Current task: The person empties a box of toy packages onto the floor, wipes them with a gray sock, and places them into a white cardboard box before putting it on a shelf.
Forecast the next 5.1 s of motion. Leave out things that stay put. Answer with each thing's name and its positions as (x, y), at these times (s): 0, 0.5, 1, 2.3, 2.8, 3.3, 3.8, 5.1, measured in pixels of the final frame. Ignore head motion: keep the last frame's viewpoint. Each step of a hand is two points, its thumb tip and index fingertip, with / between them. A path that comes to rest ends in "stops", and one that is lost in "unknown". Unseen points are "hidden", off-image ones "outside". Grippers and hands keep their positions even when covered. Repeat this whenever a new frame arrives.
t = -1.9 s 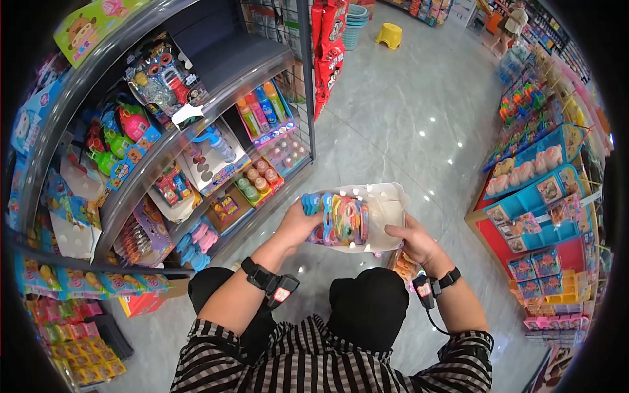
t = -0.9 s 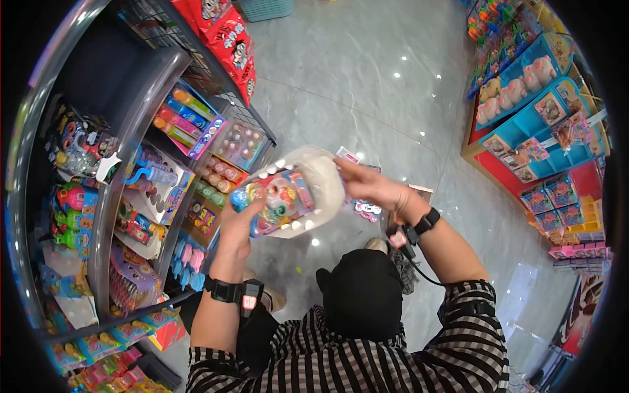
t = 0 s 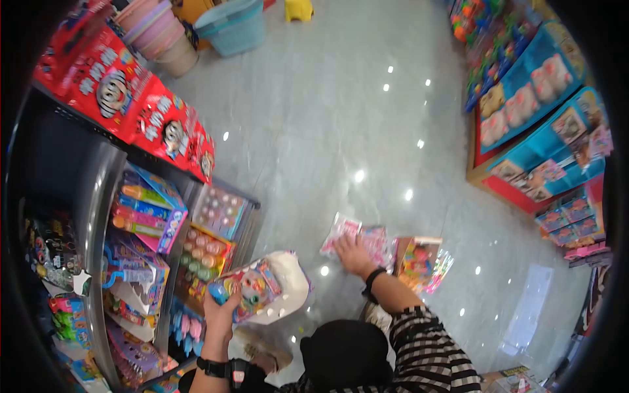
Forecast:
white cardboard box of toy packages: (263, 289) (270, 297) (293, 298) (285, 300) (276, 297) (265, 296) (267, 298) (272, 305)
colorful toy packet with pink-printed back: (342, 236) (397, 313) (404, 315) (399, 313) (339, 295) (257, 312) (254, 313) (269, 303)
left hand: (238, 293)/(224, 279) (246, 302)/(227, 284) (269, 303)/(253, 285) (259, 302)/(244, 289) (252, 303)/(234, 289) (250, 302)/(232, 291) (242, 305)/(230, 295) (251, 318)/(215, 280)
right hand: (341, 254)/(335, 241) (408, 299)/(409, 294) (407, 310)/(430, 295) (405, 318)/(404, 311) (344, 328)/(353, 294) (274, 332)/(233, 318) (273, 344)/(236, 300) (299, 314)/(295, 265)

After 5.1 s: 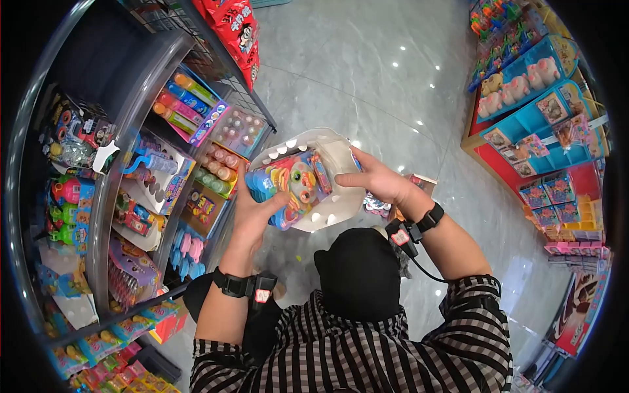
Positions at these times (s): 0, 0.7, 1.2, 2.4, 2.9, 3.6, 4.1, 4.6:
white cardboard box of toy packages: (307, 181) (309, 185) (296, 211) (313, 209) (316, 209) (320, 210) (320, 210) (315, 212)
colorful toy packet with pink-printed back: (303, 182) (303, 186) (292, 212) hidden hidden hidden hidden hidden
colorful toy packet with pink-printed back: hidden hidden (365, 180) (324, 214) (319, 208) hidden hidden hidden
colorful toy packet with pink-printed back: hidden hidden hidden (371, 177) (371, 177) (371, 178) (368, 186) (325, 208)
left hand: (285, 192)/(248, 166) (282, 194)/(254, 169) (280, 215)/(250, 199) (320, 215)/(286, 198) (321, 214)/(284, 199) (321, 218)/(288, 199) stops
right hand: (337, 179)/(330, 148) (357, 171)/(342, 153) (373, 188)/(381, 165) (320, 204)/(325, 213) (318, 197)/(316, 207) (370, 176)/(382, 160) (373, 179)/(381, 174) (340, 213)/(339, 214)

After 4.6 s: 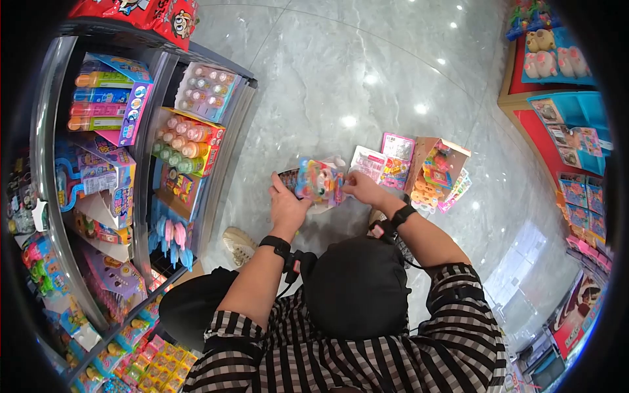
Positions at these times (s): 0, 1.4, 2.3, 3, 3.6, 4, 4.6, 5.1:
colorful toy packet with pink-printed back: (368, 164) (368, 164) (374, 166) (344, 176) (339, 184) (335, 181) (339, 182) (318, 183)
pink and purple candy packet: (396, 160) (396, 160) (396, 160) (396, 160) (396, 160) (396, 160) (411, 144) (378, 172)
right hand: (341, 186)/(341, 183) (328, 204)/(321, 164) (392, 160)/(395, 154) (339, 153)/(344, 168) (318, 166)/(324, 186) (374, 173)/(390, 150) (381, 164)/(384, 148) (400, 152)/(399, 150)

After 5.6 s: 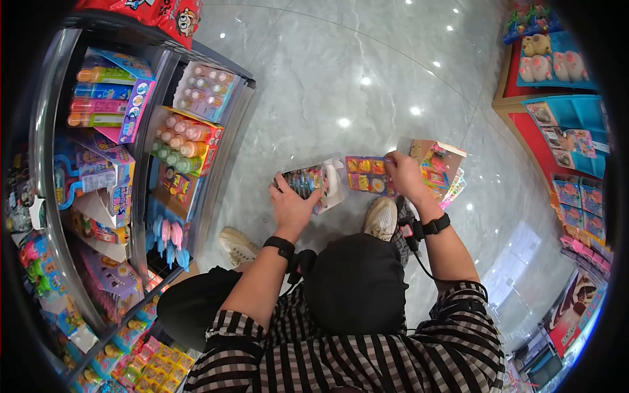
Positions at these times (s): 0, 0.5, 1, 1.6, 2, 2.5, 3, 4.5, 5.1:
pink and purple candy packet: (369, 175) (390, 175) (395, 164) (357, 179) (340, 182) (341, 182) (347, 184) (322, 183) (324, 184)
bunch of colorful candy packets: (455, 188) (455, 188) (455, 188) (455, 188) (455, 188) (455, 188) (455, 188) (345, 193) (336, 186)
right hand: (386, 159)/(386, 159) (391, 168)/(396, 167) (405, 177)/(415, 160) (359, 194)/(365, 184) (341, 208)/(332, 189) (362, 201)/(352, 178) (460, 193)/(469, 200) (352, 189)/(339, 190) (338, 190)/(330, 186)

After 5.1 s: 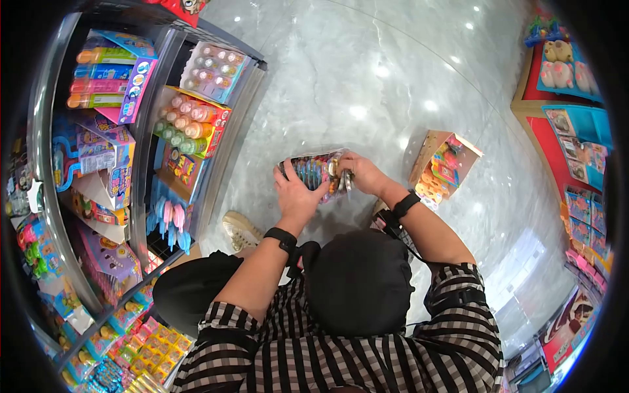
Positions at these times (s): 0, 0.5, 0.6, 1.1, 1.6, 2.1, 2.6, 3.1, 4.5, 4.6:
right hand: (347, 180)/(339, 175) (345, 199)/(349, 165) (342, 200)/(348, 164) (342, 195)/(343, 165) (339, 193)/(340, 158) (339, 173)/(337, 177) (340, 173)/(342, 178) (342, 171)/(355, 165) (361, 171)/(363, 175) (353, 173)/(356, 176)

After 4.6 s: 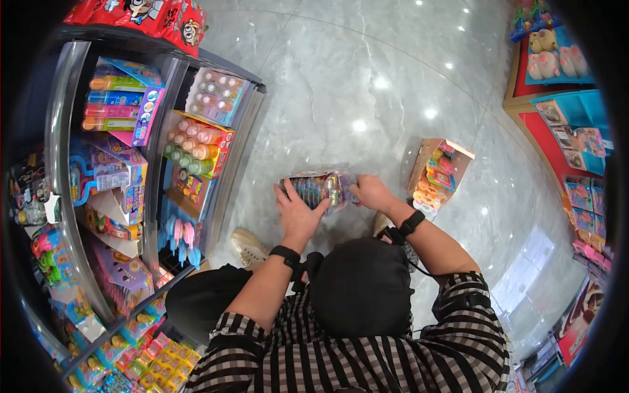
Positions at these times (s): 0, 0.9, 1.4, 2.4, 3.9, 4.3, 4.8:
white cardboard box of toy packages: (316, 190) (312, 191) (297, 191) (100, 92) hidden hidden hidden
bunch of colorful candy packets: (338, 189) (332, 191) (315, 191) (147, 119) hidden hidden hidden
right hand: (351, 186)/(354, 188) (346, 185)/(345, 191) (325, 185)/(325, 190) (239, 165)/(251, 69) unknown

